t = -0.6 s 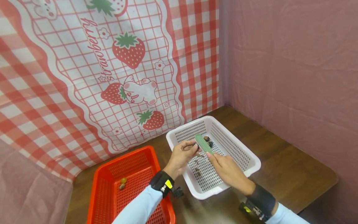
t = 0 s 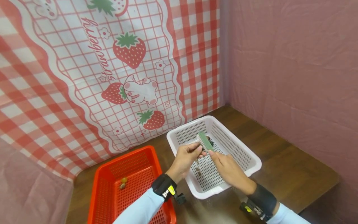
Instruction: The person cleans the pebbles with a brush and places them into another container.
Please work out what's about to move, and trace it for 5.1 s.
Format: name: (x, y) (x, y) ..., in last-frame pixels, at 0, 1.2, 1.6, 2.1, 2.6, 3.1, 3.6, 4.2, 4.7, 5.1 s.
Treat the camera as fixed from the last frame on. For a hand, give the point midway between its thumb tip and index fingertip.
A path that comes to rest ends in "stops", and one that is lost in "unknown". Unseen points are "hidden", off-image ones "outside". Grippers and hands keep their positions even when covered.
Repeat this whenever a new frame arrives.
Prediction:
dark blue-purple pebble: (201, 148) hidden (202, 153) (196, 147) (196, 146) (192, 145) (193, 145) (200, 151) (200, 151) (189, 139)
left hand: (205, 144) (203, 148) (204, 148) (201, 145) (199, 145) (195, 141) (198, 142) (203, 145) (202, 145) (192, 137)

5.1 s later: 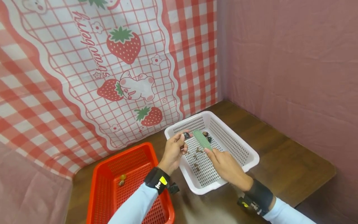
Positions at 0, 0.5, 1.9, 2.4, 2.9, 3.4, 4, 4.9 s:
dark blue-purple pebble: (186, 136) (190, 137) (193, 144) (171, 152) (152, 150) (148, 150) (146, 155) (143, 161)
left hand: (190, 133) (195, 136) (196, 141) (173, 148) (157, 149) (154, 148) (148, 149) (151, 160)

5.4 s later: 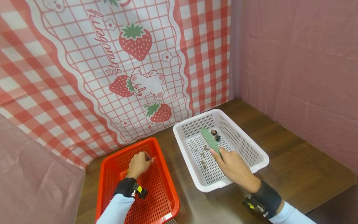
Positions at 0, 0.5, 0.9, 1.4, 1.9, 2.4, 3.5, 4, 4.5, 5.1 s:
green brush: (211, 141) (211, 142) (211, 142) (212, 142) (213, 142) (219, 136) (224, 136) (224, 135) (223, 134) (212, 139)
dark blue-purple pebble: (148, 158) hidden hidden hidden hidden hidden (133, 171) stops
dark green pebble: (217, 138) (217, 138) (217, 138) (217, 138) (217, 138) hidden hidden hidden (203, 133) (199, 142)
left hand: (155, 160) (151, 166) (146, 166) (142, 166) (142, 166) (160, 149) (222, 132) (225, 139) (211, 137) (202, 140)
right hand: (219, 155) (218, 155) (219, 155) (219, 155) (219, 155) (224, 152) (227, 152) (228, 152) (225, 151) (219, 153)

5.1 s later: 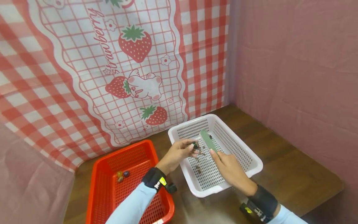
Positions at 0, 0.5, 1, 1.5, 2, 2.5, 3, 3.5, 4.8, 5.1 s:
left hand: (199, 144) (206, 145) (205, 144) (205, 143) (205, 143) (204, 143) (202, 140) (204, 144) stops

